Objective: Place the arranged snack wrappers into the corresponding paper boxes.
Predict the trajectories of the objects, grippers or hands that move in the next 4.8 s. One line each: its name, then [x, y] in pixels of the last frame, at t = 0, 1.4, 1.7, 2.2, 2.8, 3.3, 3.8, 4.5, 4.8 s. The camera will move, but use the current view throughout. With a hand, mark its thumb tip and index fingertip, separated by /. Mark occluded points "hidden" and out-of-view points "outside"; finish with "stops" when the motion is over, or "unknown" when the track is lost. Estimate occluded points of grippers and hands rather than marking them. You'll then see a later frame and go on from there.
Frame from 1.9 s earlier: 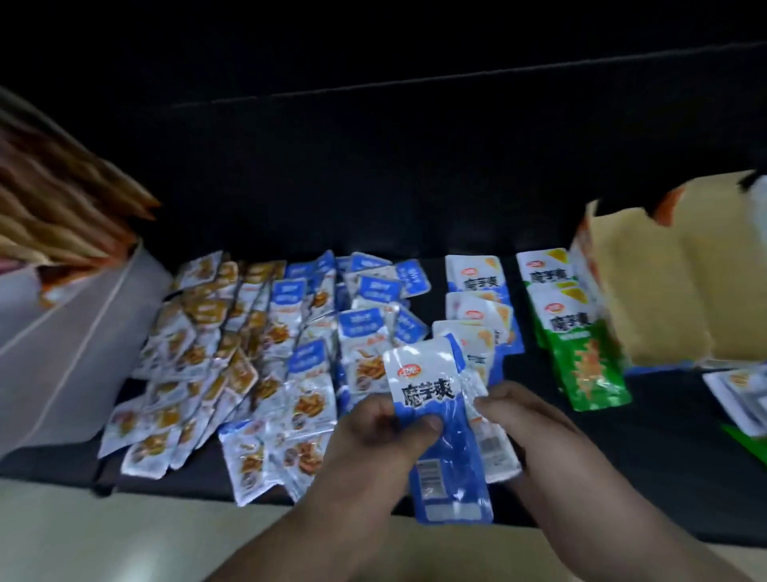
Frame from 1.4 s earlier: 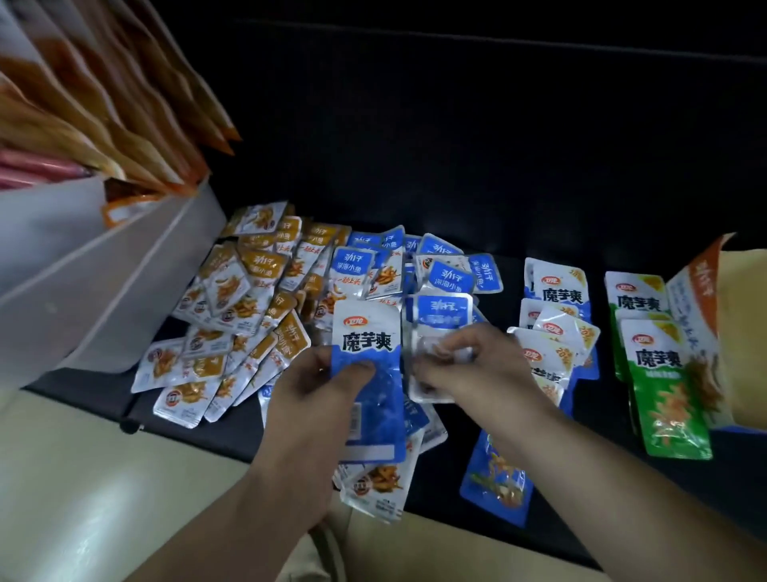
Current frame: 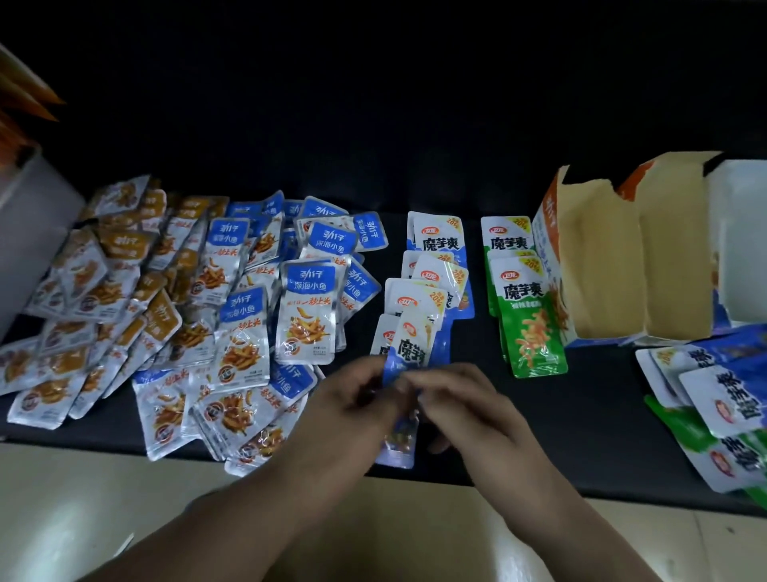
blue konjac snack packet: [400, 406] [474, 362] [474, 362] [474, 362] hidden hidden hidden hidden hidden
blue konjac snack packet: hidden outside outside outside [447, 382] [414, 370] [428, 382] stops
blue konjac snack packet: [733, 394] outside outside outside [580, 369] [510, 390] [480, 350] [436, 323] [424, 318]
blue konjac snack packet: hidden hidden hidden [603, 437] [519, 440] [464, 452] [443, 447] [499, 341] [499, 368]
left hand: [406, 382]/[428, 374] [718, 411]/[748, 357] [730, 370]/outside [669, 391]/[687, 353] [412, 376]/[411, 365] [409, 329]/[388, 330] [460, 372]/[459, 349] [416, 339]/[422, 326] [406, 331]/[423, 283]
right hand: [422, 394]/[403, 390] outside outside [710, 413]/[713, 372] [564, 400]/[572, 361] [502, 410]/[504, 374] [494, 375]/[483, 348] [503, 385]/[495, 347] [504, 370]/[517, 353]

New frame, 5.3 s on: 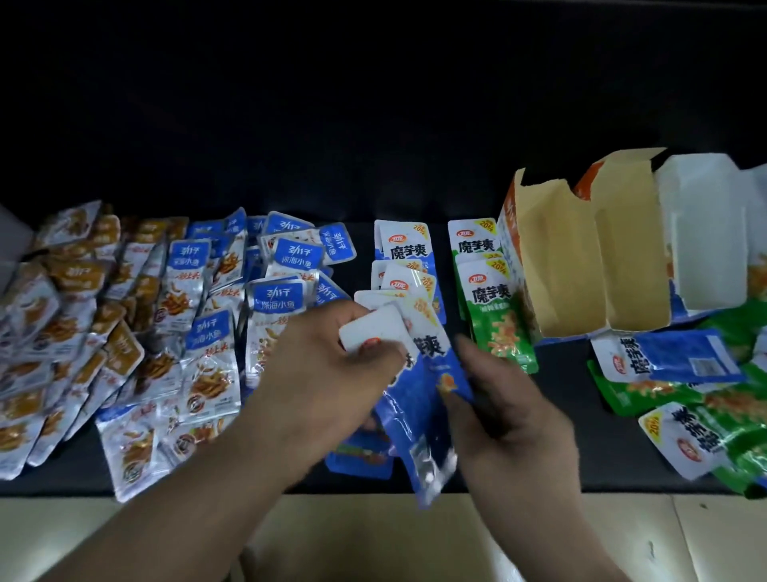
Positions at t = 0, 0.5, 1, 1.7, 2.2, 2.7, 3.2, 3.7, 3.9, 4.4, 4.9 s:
blue konjac snack packet: [401, 402] [409, 378] [377, 411] [375, 374] [365, 362] stops
blue konjac snack packet: [434, 354] [462, 392] [425, 410] [422, 404] [447, 425] stops
blue konjac snack packet: [668, 358] [668, 358] [668, 358] [668, 358] [668, 358] [684, 370] [608, 389] [395, 408] [382, 403] [402, 377] [401, 378]
green konjac snack packet: [647, 394] [647, 394] [647, 394] [647, 394] [647, 394] [647, 394] [647, 394] [647, 394] [647, 394] [647, 394] [676, 389]
green konjac snack packet: [698, 437] [698, 437] [698, 437] [698, 437] [698, 437] [698, 437] [698, 437] [698, 437] [698, 437] [698, 437] [726, 413]
left hand: [390, 337]/[398, 341] [415, 382]/[444, 360] [371, 402]/[368, 399] [408, 404]/[407, 405] [666, 432]/[664, 406] [681, 396]/[678, 374] [624, 369]/[647, 360] [403, 382]/[388, 321] [393, 378]/[366, 315] [420, 399]/[427, 385] [693, 440]/[696, 372]
right hand: [446, 402]/[452, 346] [442, 382]/[433, 362] [415, 409]/[437, 386] [436, 417]/[436, 405] [706, 422]/[692, 423] outside [632, 392]/[644, 394] [462, 414]/[457, 410] [428, 431]/[429, 384] [469, 420]/[470, 395] outside

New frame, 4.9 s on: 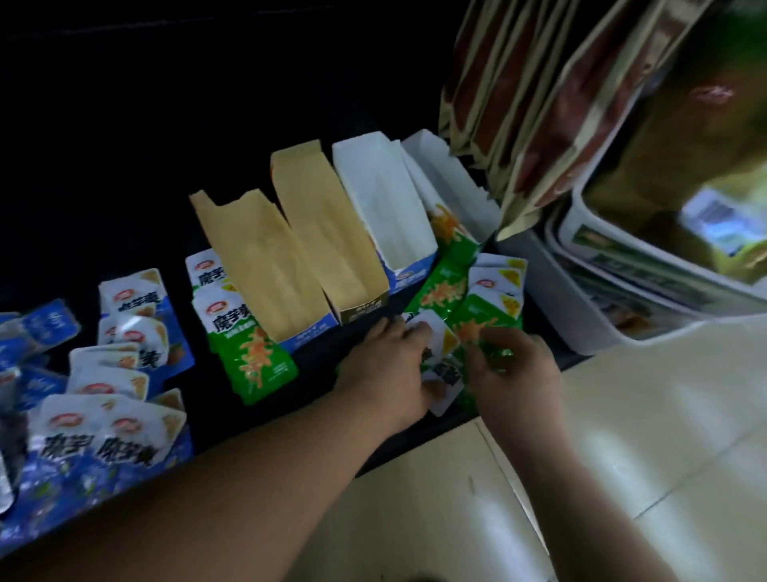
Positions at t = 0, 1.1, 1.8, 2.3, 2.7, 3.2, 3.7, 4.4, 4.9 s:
green konjac snack packet: [422, 340] [339, 397] [266, 440] [249, 381] [269, 385] [271, 394] stops
green konjac snack packet: [470, 342] [461, 338] [290, 393] [229, 371] [269, 424] hidden hidden hidden hidden
bunch of green konjac snack packets: hidden [486, 338] [486, 338] [486, 338] [486, 338] [479, 345] [472, 371] [480, 360] [380, 382]
green konjac snack packet: [441, 292] [441, 292] [441, 292] [441, 292] [441, 292] [432, 311] [420, 337] [385, 328] [307, 400]
left hand: [437, 380]/[429, 318] [337, 402]/[342, 393] [252, 444]/[236, 434] [257, 383]/[237, 370] [251, 412]/[246, 402] [440, 378]/[433, 326] [438, 396]/[425, 351] [385, 314]/[384, 316] [315, 382]/[326, 345]
right hand: [470, 344]/[477, 333] [456, 354]/[466, 348] [313, 367]/[310, 355] [307, 402]/[301, 409] [294, 445]/[287, 397] [487, 355]/[514, 333] [467, 376]/[497, 365] [486, 348]/[517, 340] [369, 378]/[372, 365]

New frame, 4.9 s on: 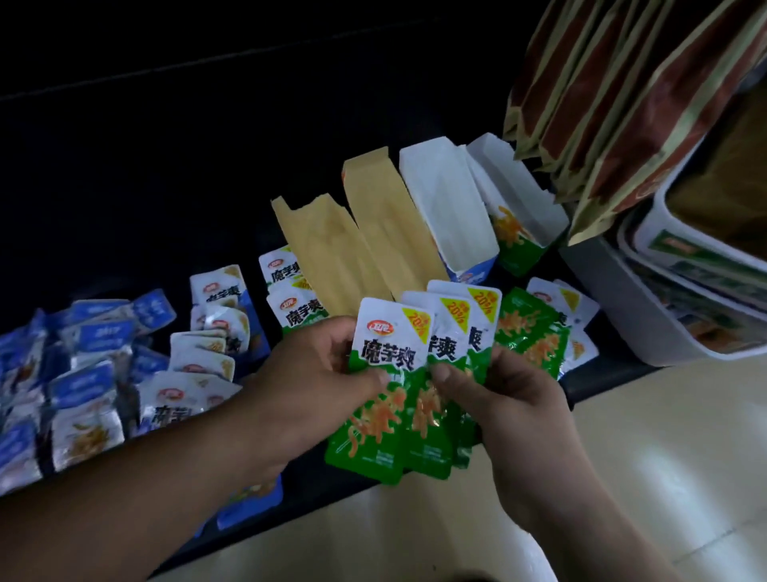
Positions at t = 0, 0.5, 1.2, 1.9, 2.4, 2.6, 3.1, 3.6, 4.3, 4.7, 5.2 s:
bunch of green konjac snack packets: [449, 378] [355, 378] [200, 440] [227, 428] [259, 426] [271, 426] [281, 403] stops
green konjac snack packet: [381, 390] [310, 392] [188, 465] [186, 436] [192, 425] [189, 421] [201, 424] stops
green konjac snack packet: [518, 319] [518, 319] [518, 319] [518, 319] [518, 319] [518, 319] [506, 324] [494, 326] [379, 413] [343, 399] [368, 414]
green konjac snack packet: [545, 348] [545, 348] [545, 348] [545, 348] [545, 348] [545, 348] [542, 347] [546, 337] [393, 419] [376, 397] [359, 379]
blue konjac snack packet: hidden [516, 389] [516, 389] [516, 389] [516, 389] [516, 389] [516, 389] [516, 389] [516, 389] [516, 389] [540, 357]
left hand: [385, 375]/[396, 341] [313, 371]/[315, 346] [215, 420]/[186, 430] [242, 439]/[243, 405] [280, 436]/[271, 423] [296, 439]/[286, 435] [510, 359]/[493, 316] [500, 346]/[482, 345] [354, 386]/[333, 357] [329, 435]/[331, 391] [389, 441]/[399, 409]
right hand: [439, 374]/[440, 361] [350, 387]/[336, 380] [222, 469]/[232, 442] [247, 477]/[239, 421] [313, 445]/[312, 422] [360, 409]/[364, 396] [550, 365]/[563, 353] [550, 357]/[558, 368] [401, 406]/[400, 415] [377, 388]/[400, 386] [488, 368]/[491, 370]

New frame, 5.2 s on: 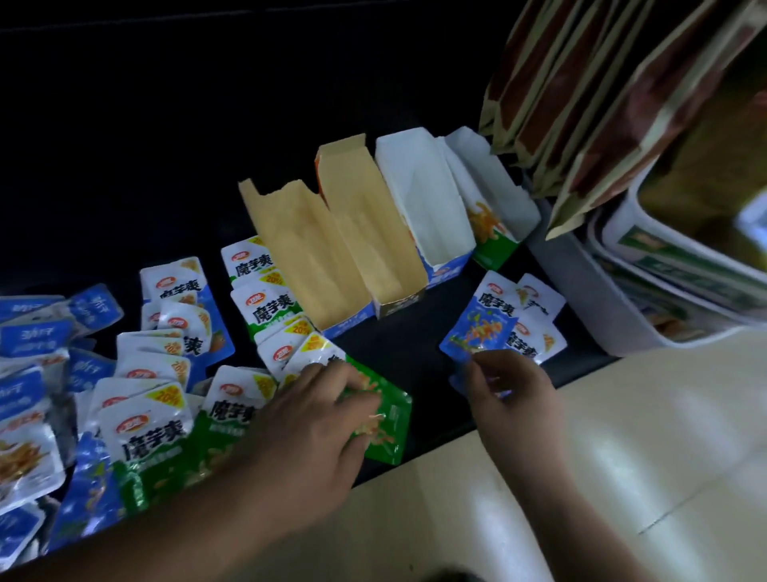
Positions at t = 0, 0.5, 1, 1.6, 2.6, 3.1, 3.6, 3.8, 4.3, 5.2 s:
green konjac snack packet: [348, 414] [259, 474] stops
blue konjac snack packet: [483, 319] [517, 333] [512, 374] [487, 354] [429, 362] [436, 358] [426, 347] [417, 345] [152, 442] [107, 398]
blue konjac snack packet: [518, 350] [519, 379] [514, 420] [496, 389] [490, 366] [463, 389] [453, 393] [445, 394] [154, 493] [154, 436]
green konjac snack packet: hidden hidden hidden hidden hidden [505, 372] [505, 368] [502, 359] [350, 412] [330, 395]
green konjac snack packet: [541, 298] [541, 298] [509, 306] [527, 306] [535, 347] [522, 334] [480, 325] stops
left hand: [370, 441]/[380, 407] [500, 367]/[506, 333] [517, 376]/[474, 320] [500, 358]/[499, 342] [437, 369]/[434, 358] [443, 357]/[434, 328] [431, 350]/[429, 335] [420, 347]/[420, 330] [154, 451]/[135, 467] [174, 504]/[181, 452]
right hand: [468, 363]/[470, 364] [532, 347]/[550, 329] [518, 370]/[541, 348] [519, 363]/[503, 345] [512, 360]/[514, 347] [503, 361]/[501, 366] [505, 372]/[537, 372] [504, 361]/[550, 363] [355, 419]/[366, 388] [226, 497]/[232, 438]

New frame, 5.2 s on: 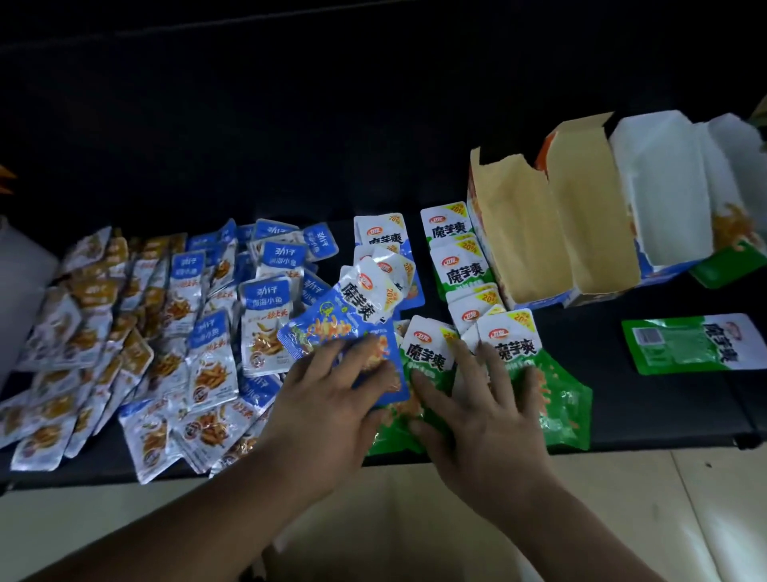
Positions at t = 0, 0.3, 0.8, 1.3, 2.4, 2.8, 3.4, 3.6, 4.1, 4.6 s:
bunch of green konjac snack packets: [422, 372] [437, 380] [447, 384] hidden [443, 367] [443, 367] [443, 367] [443, 367] hidden hidden
green konjac snack packet: [481, 353] [481, 353] [481, 353] [323, 391] [488, 373] [503, 358] [503, 358] [503, 358] hidden hidden
blue konjac snack packet: [342, 314] [337, 310] [323, 315] [319, 313] [301, 355] stops
blue konjac snack packet: [378, 354] [367, 353] [387, 351] [380, 352] [389, 342] stops
green konjac snack packet: [518, 366] [525, 365] [531, 374] [534, 374] [534, 374] [534, 374] [534, 374] [534, 374] hidden hidden
green konjac snack packet: [695, 343] [695, 343] [695, 343] [695, 343] [695, 343] [700, 363] [697, 403] [713, 409] [656, 359] [550, 372]
left hand: [383, 413]/[385, 374] [374, 414]/[370, 394] [286, 376]/[317, 355] [353, 404]/[322, 361] [490, 391]/[479, 381] [531, 395]/[534, 386] [626, 446]/[648, 454] [610, 427]/[632, 436] [647, 363]/[621, 324] [542, 380]/[534, 363]
right hand: [418, 422]/[421, 376] [463, 441]/[448, 387] [443, 431]/[445, 389] [390, 392]/[400, 350] [602, 382]/[605, 360] [628, 389]/[663, 363] [623, 416]/[684, 418] [641, 438]/[655, 440] [726, 402]/[705, 408] [713, 290]/[744, 219]

